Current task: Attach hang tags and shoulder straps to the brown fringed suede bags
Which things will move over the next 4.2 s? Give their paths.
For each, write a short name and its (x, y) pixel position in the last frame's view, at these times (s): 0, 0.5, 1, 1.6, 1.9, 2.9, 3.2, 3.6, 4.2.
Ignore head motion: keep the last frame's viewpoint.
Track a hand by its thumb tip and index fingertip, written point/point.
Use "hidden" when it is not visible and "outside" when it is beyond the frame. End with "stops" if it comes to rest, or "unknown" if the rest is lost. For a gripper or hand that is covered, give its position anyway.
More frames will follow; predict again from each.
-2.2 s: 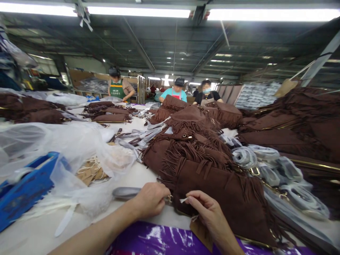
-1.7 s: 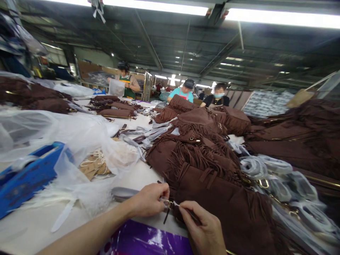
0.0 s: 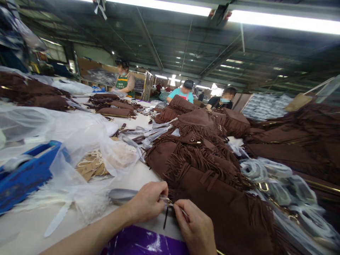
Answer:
brown fringed suede bag: (223, 210) (221, 209) (219, 209) (224, 203) stops
kraft paper hang tag with white string: hidden hidden hidden (176, 227) (175, 227) (175, 226) (176, 226) (178, 226) (179, 188)
left hand: (158, 202)/(163, 201) (162, 209)/(166, 210) (164, 209)/(168, 214) (168, 186)/(167, 188) (172, 199)/(172, 197) (175, 194)/(171, 196) (173, 193)/(171, 195) (171, 189)/(170, 193) (168, 182)/(169, 185)
right hand: (177, 207)/(175, 213) (172, 210)/(168, 209) (176, 219)/(172, 225) (171, 193)/(169, 203) (174, 192)/(174, 204) (174, 193)/(174, 205) (174, 193)/(174, 206) (175, 190)/(177, 202) (183, 190)/(181, 190)

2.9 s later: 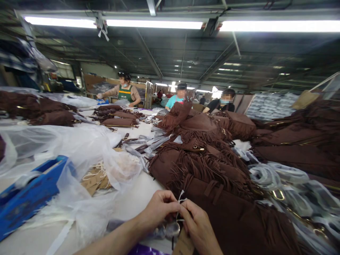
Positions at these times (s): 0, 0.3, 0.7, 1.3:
kraft paper hang tag with white string: (184, 244) (184, 245) (187, 245) (185, 201)
left hand: (181, 207)/(178, 209) (179, 206)/(177, 208) (177, 201)/(177, 206) (173, 194)/(175, 197)
right hand: (180, 206)/(181, 219) (180, 206)/(181, 220) (181, 203)/(184, 216) (190, 203)/(188, 202)

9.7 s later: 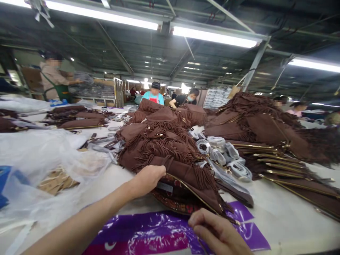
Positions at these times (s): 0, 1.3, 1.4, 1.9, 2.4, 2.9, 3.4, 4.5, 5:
brown fringed suede bag: (183, 186) (181, 185) (181, 185) (181, 184) (181, 184) (182, 186) (182, 186) (171, 175) (175, 181)
coiled plastic-wrapped shoulder strap: hidden (167, 221) (168, 221) (172, 223) (170, 222) (171, 225) (171, 226) (160, 217) (154, 213)
left hand: (161, 174)/(160, 182) (150, 189)/(159, 186) (150, 188)/(159, 185) (151, 188)/(159, 183) (154, 187)/(161, 188) (153, 190)/(160, 192) (156, 189)/(157, 192) (152, 186)/(153, 183) (156, 185)/(157, 188)
right hand: (195, 228)/(196, 237) (160, 191)/(161, 197) (161, 189)/(161, 194) (164, 197)/(165, 205) (160, 191)/(161, 200) stops

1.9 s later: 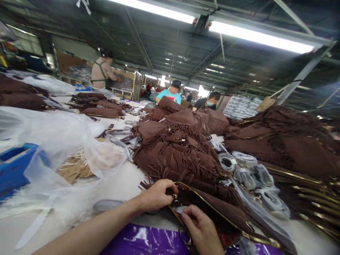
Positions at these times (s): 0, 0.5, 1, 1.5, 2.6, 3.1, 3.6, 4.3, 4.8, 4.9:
brown fringed suede bag: (206, 204) (206, 205) (208, 208) (207, 208) (201, 194) (204, 203) (203, 203) (207, 208) (213, 210) (210, 206)
coiled plastic-wrapped shoulder strap: (191, 249) (191, 249) (191, 254) outside (182, 243) (177, 237) (178, 240) (190, 236) (197, 234) (202, 224)
left hand: (169, 200)/(178, 195) (172, 199)/(180, 202) (171, 201)/(178, 207) (173, 201)/(175, 205) (177, 202)/(177, 198) (180, 201)/(180, 204) (179, 204)/(180, 209) (184, 207)/(186, 213) (188, 203)/(185, 210) (187, 206)/(185, 213)
right hand: (183, 214)/(182, 222) (180, 206)/(179, 216) stops

